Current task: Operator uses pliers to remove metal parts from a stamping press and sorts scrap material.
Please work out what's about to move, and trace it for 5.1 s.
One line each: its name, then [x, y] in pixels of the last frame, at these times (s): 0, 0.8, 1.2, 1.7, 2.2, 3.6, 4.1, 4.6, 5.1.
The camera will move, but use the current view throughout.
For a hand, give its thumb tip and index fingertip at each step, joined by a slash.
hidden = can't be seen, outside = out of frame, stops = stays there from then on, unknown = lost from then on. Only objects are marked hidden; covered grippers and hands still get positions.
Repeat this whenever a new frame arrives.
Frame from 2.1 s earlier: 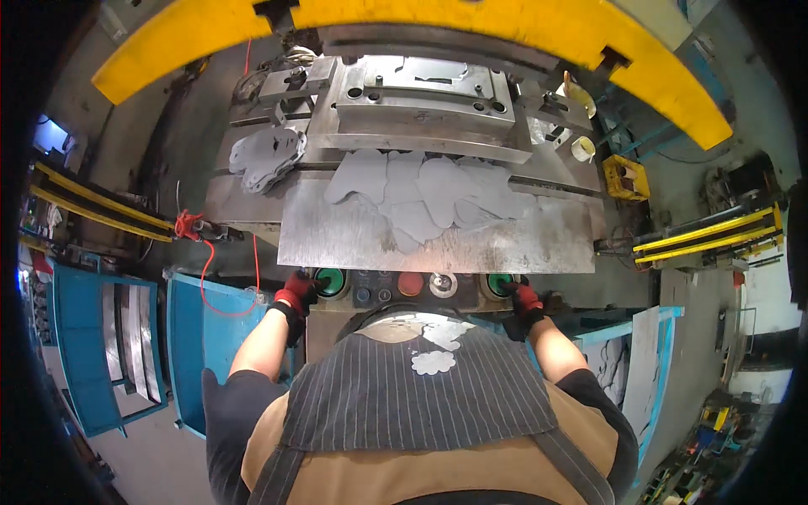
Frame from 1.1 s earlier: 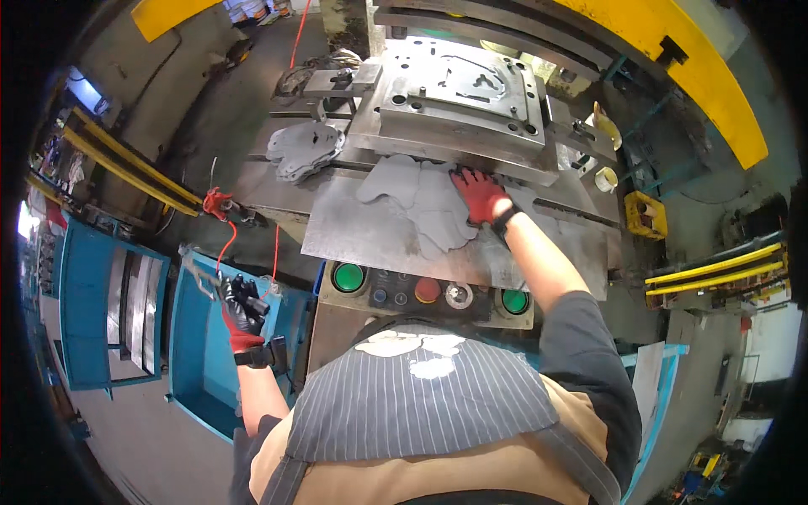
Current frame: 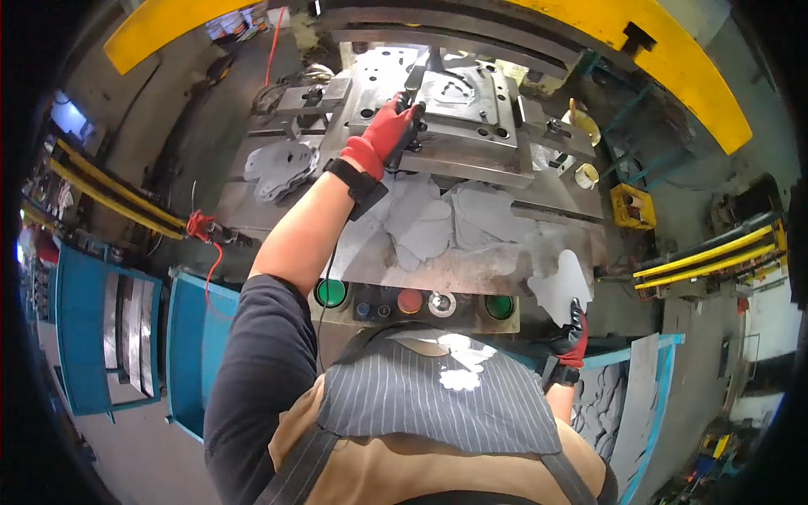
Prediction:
long metal pliers: [414, 82] [246, 208] [268, 242] [243, 271] [219, 286] hidden [190, 303] [403, 111] [415, 86]
flat grey metal blank: [444, 83] [275, 167] stops
flat grey metal blank: [559, 288] [501, 203] [444, 83] [441, 84] [438, 87] [438, 87] [438, 87] [438, 87] [448, 78]
flat grey metal blank: [484, 212] [484, 212] [484, 212] [484, 212] [484, 212] [484, 212] [474, 212] [492, 222] [553, 258]
left hand: [414, 108]/[409, 102] [245, 232]/[261, 232] [278, 278]/[293, 266] [264, 310]/[269, 301] [251, 295]/[253, 289] [316, 291]/[320, 294] [228, 307]/[232, 302] [390, 152]/[400, 143] [410, 111]/[414, 109]
right hand: [565, 314]/[572, 299] [523, 236]/[525, 212] [477, 84]/[475, 85] [467, 82]/[479, 77] [503, 150]/[509, 134] [508, 310]/[510, 303] [490, 231]/[505, 195] [494, 223]/[509, 191] [570, 270]/[562, 270]

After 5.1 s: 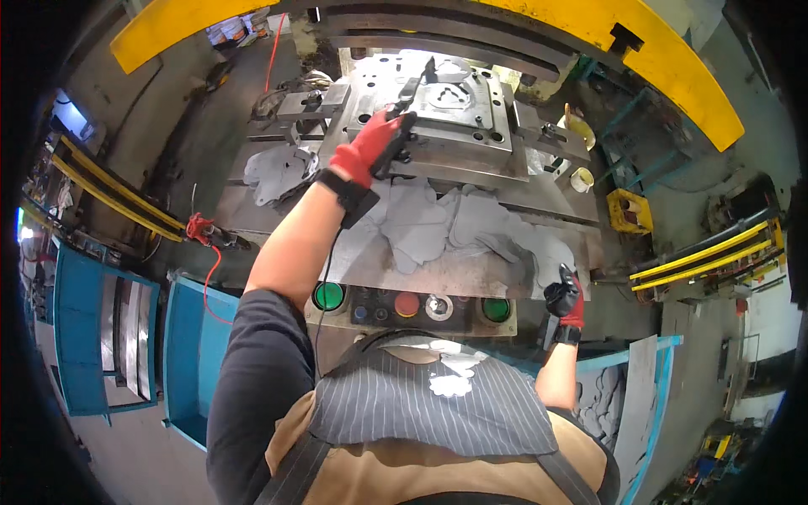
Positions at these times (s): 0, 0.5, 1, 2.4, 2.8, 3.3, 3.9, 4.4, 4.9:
long metal pliers: [410, 91] [267, 200] [254, 195] [273, 223] [234, 270] [216, 269] hidden hidden hidden
flat grey metal blank: [442, 83] [270, 171] stops
flat grey metal blank: [548, 259] [523, 264] [518, 192] [450, 90] [434, 87] stops
left hand: [405, 115]/[409, 114] [271, 223]/[280, 221] [248, 220]/[259, 226] [278, 256]/[287, 247] [254, 297]/[261, 295] [243, 286]/[247, 284] [327, 298]/[319, 306] [325, 294]/[319, 304] [273, 309]/[274, 316]
right hand: [565, 271]/[557, 272] [547, 275]/[542, 268] [554, 232]/[547, 220] [475, 105]/[474, 100] [457, 95]/[471, 90] [519, 162]/[531, 145] [506, 318]/[505, 314] [506, 311]/[502, 310] [522, 310]/[528, 311]

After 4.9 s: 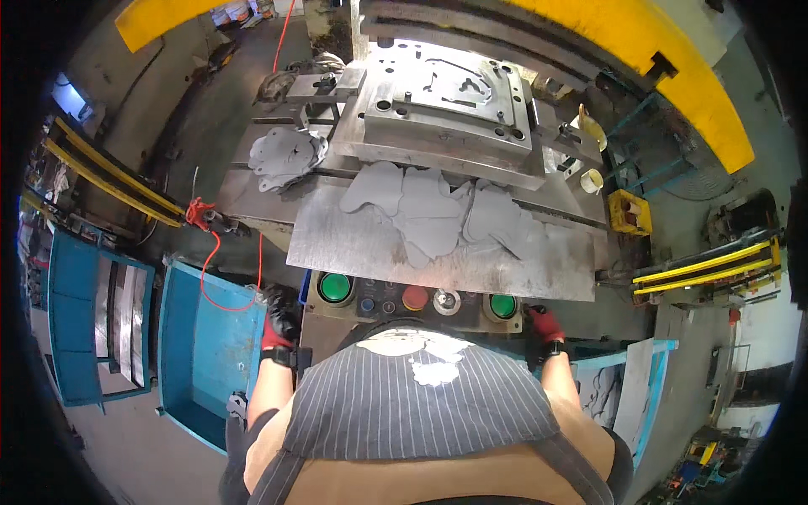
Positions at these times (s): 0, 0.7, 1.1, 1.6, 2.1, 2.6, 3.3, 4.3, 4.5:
long metal pliers: hidden [306, 184] [440, 104] [355, 104] [262, 184] [301, 187] [287, 212] [262, 224] [262, 232]
flat grey metal blank: [454, 82] [454, 82] [461, 85] [385, 67] [286, 153] stops
flat grey metal blank: [427, 196] [432, 193] [507, 224] [531, 254] [514, 229] [490, 219] stops
thin oil brush: hidden hidden hidden hidden hidden hidden [597, 187] [546, 100] [507, 81]
left hand: [277, 296]/[278, 303] [308, 224]/[317, 216] [448, 113]/[448, 121] [358, 150]/[361, 131] [258, 216]/[269, 220] [308, 232]/[312, 215] [306, 261]/[318, 255] [294, 265]/[290, 247] [288, 274]/[292, 263]
right hand: [528, 309]/[533, 310] [446, 207]/[454, 191] [537, 255]/[536, 240] [558, 265]/[546, 254] [538, 220]/[533, 210] [525, 198]/[537, 190] [604, 192]/[606, 192] [576, 128]/[569, 122] [532, 90]/[523, 86]

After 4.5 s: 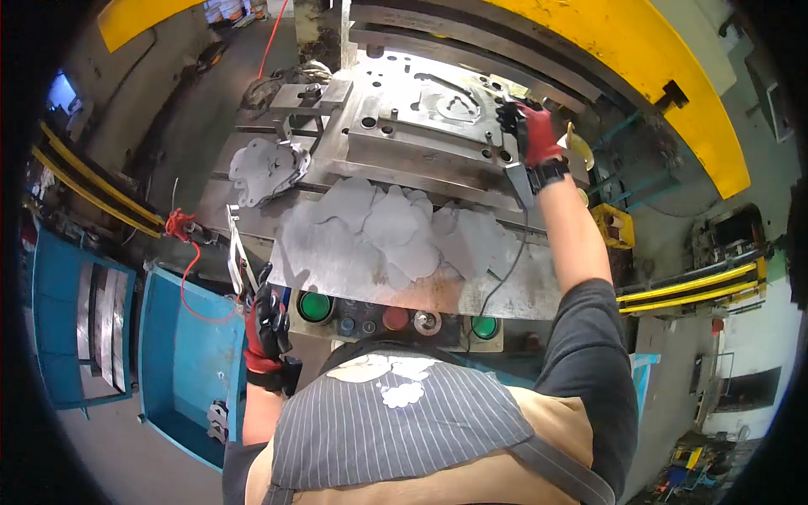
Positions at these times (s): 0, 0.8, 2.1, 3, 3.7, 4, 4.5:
long metal pliers: [239, 255] [224, 264] [232, 244] [248, 236] [255, 228] [262, 224] [240, 243]
flat grey metal blank: [472, 242] [472, 242] [472, 242] [468, 244] [491, 252] [495, 253] [483, 129]
thin oil brush: [492, 98] [456, 96] [580, 202] hidden hidden hidden hidden
left hand: [265, 298]/[269, 287] [250, 301]/[256, 306] [267, 296]/[266, 285] [285, 293]/[279, 271] [275, 275]/[283, 258] [285, 270]/[291, 245] [271, 282]/[274, 262]
right hand: [517, 109]/[509, 104] [472, 92]/[479, 93] [593, 208]/[595, 215] [468, 279]/[484, 246] [505, 288]/[516, 267] [516, 277]/[513, 268] [524, 158]/[523, 153]

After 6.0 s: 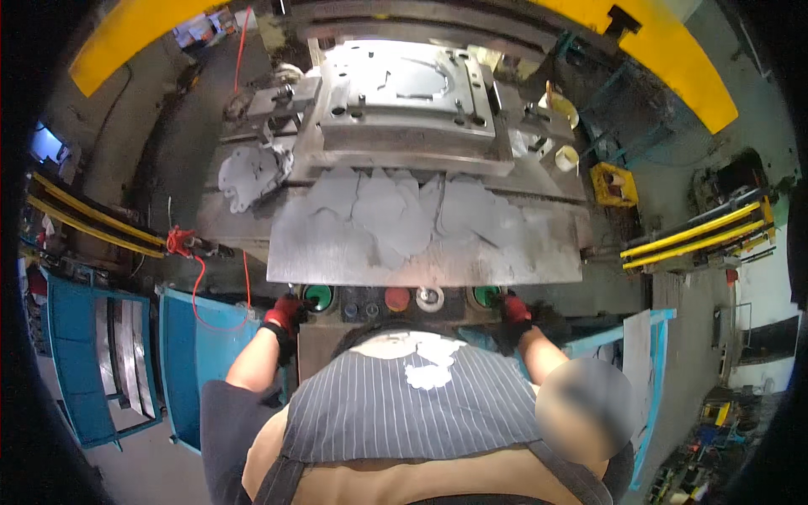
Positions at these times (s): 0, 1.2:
left hand: [313, 298]/[310, 300] [230, 322]/[230, 315]
right hand: [497, 303]/[495, 298] [492, 230]/[496, 196]

